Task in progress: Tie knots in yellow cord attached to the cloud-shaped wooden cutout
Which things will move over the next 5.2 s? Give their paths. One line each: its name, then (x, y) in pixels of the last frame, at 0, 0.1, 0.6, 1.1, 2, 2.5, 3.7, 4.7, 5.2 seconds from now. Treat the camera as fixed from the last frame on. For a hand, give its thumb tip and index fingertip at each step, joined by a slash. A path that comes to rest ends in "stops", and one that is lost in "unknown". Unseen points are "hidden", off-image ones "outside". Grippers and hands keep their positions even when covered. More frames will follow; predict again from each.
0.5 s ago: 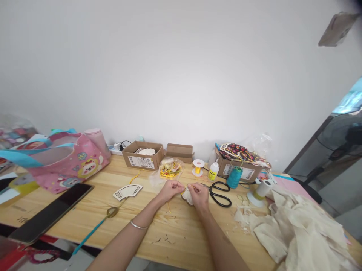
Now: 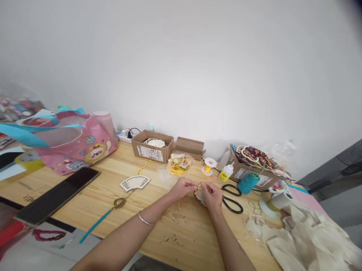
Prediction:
cloud-shaped wooden cutout: (200, 194) (200, 193) (200, 193) (198, 191) (201, 187) (200, 191) (202, 188) (204, 185) (201, 188)
yellow cord: (196, 189) (195, 187) (196, 186) (179, 201) (195, 186) (196, 186) (192, 185) (197, 189) (196, 198)
right hand: (202, 183)/(200, 184) (204, 184)/(201, 184) (205, 183)/(202, 184) (197, 187)/(196, 182) (207, 183)/(204, 176) (202, 183)/(200, 186) (204, 182)/(202, 185) (202, 188)/(208, 196) (202, 189)/(204, 199)

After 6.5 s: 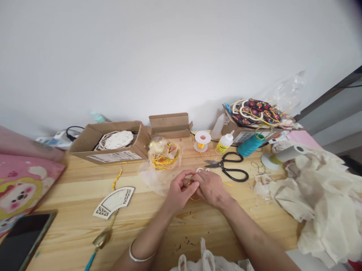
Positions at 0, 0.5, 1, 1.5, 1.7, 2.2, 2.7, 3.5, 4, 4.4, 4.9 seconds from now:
yellow cord: (190, 188) (191, 190) (190, 190) (190, 193) (189, 191) (188, 191) (193, 194) (181, 217) (183, 209) (185, 208) (187, 211)
left hand: (198, 183)/(196, 174) (198, 183)/(197, 174) (198, 180)/(196, 175) (197, 179)/(196, 176) (181, 170)/(192, 173) (184, 170)/(183, 184) (190, 174)/(193, 178) (209, 195)/(203, 183) (196, 189)/(197, 181) (194, 180)/(193, 190) (204, 193)/(195, 188)
right hand: (193, 183)/(194, 184) (192, 183)/(194, 183) (192, 183)/(193, 183) (192, 184)/(193, 187) (192, 182)/(192, 183) (193, 184)/(188, 179) (196, 189)/(199, 190) (194, 196)/(198, 197) (195, 195)/(201, 199) (195, 192)/(203, 198) (195, 186)/(200, 192)

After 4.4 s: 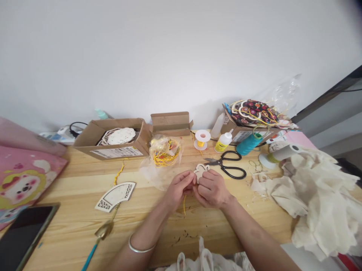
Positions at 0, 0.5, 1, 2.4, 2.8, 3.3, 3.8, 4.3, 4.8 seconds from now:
yellow cord: (184, 201) (187, 204) (187, 205) (191, 190) (196, 189) (196, 189) (194, 189) (195, 184) (195, 185)
left hand: (194, 175)/(193, 184) (203, 187)/(194, 183) (202, 187)/(194, 184) (196, 174)/(194, 168) (198, 175)/(197, 170) (198, 176)/(198, 172) (207, 181)/(206, 180) (208, 184)/(207, 181) (208, 185)/(204, 189)
right hand: (194, 186)/(202, 192) (195, 181)/(199, 187) (195, 182)/(200, 188) (202, 169)/(201, 160) (211, 163)/(208, 162) (210, 165)/(208, 168) (198, 175)/(199, 174) stops

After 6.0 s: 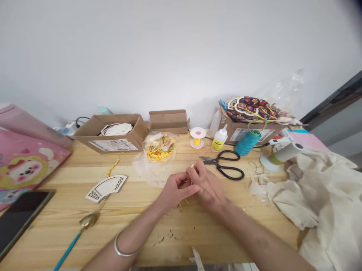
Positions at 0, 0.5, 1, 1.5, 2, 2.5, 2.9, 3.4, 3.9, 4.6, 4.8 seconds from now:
cloud-shaped wooden cutout: hidden (201, 169) (197, 171) (198, 171) (190, 174) (190, 176) (191, 176) (190, 175) stops
yellow cord: (184, 200) (179, 198) (180, 199) (181, 200) (179, 188) (179, 188) (184, 187) (185, 181) (180, 181) stops
left hand: (199, 188)/(198, 182) (182, 168)/(193, 175) (190, 173)/(193, 183) (183, 169)/(191, 177) (176, 164)/(184, 167) (188, 179)/(187, 181) (189, 187)/(187, 187) (187, 177)/(185, 178) (187, 170)/(186, 174) (185, 166)/(185, 176) (183, 169)/(185, 169)
right hand: (190, 179)/(190, 178) (187, 183)/(178, 175) (188, 191)/(174, 185) (188, 192)/(174, 185) (191, 180)/(180, 176) (192, 187)/(193, 187) (191, 182)/(195, 182) (189, 174)/(192, 173) (190, 172)/(195, 176) (190, 169)/(196, 174) (188, 171)/(193, 170)

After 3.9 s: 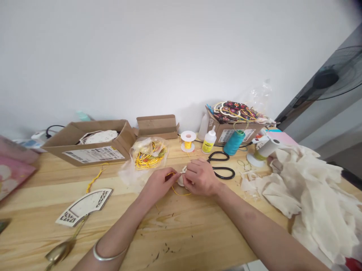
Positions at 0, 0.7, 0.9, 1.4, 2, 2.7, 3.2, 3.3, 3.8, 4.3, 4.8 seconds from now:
cloud-shaped wooden cutout: (182, 178) (183, 176) (183, 177) (183, 178) (183, 178) hidden hidden hidden (183, 168) stops
yellow cord: (174, 187) (175, 186) (175, 185) (179, 187) (181, 184) (178, 177) (187, 188) (187, 189) (186, 191) (186, 192) (179, 175)
left hand: (180, 174)/(179, 179) (178, 170)/(178, 180) (177, 173)/(178, 174) (178, 175)/(179, 167) (179, 174)/(181, 168) (175, 171)/(177, 166) (187, 181)/(192, 169) (187, 180)/(191, 171) (191, 181)/(194, 177) (191, 181)/(195, 179) (194, 189)/(198, 182)
right hand: (184, 175)/(189, 179) (183, 173)/(190, 177) (182, 175)/(187, 174) (182, 174)/(185, 174) (183, 173)/(184, 174) (180, 177)/(182, 178) (182, 176)/(183, 174) (182, 175)/(182, 175) stops

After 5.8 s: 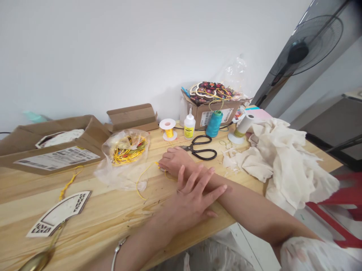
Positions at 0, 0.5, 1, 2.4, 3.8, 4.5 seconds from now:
cloud-shaped wooden cutout: (162, 169) (162, 169) (163, 169) (162, 169) hidden (167, 157)
left hand: (215, 213)/(226, 187) (217, 217)/(229, 191) (218, 218)/(230, 192) (217, 217)/(226, 188) (168, 171)/(170, 153) (169, 182)/(172, 158)
right hand: (160, 165)/(164, 166) (160, 165)/(164, 165) (160, 165)/(164, 165) (160, 165)/(163, 166) (161, 168)/(163, 168) (166, 170)/(164, 170)

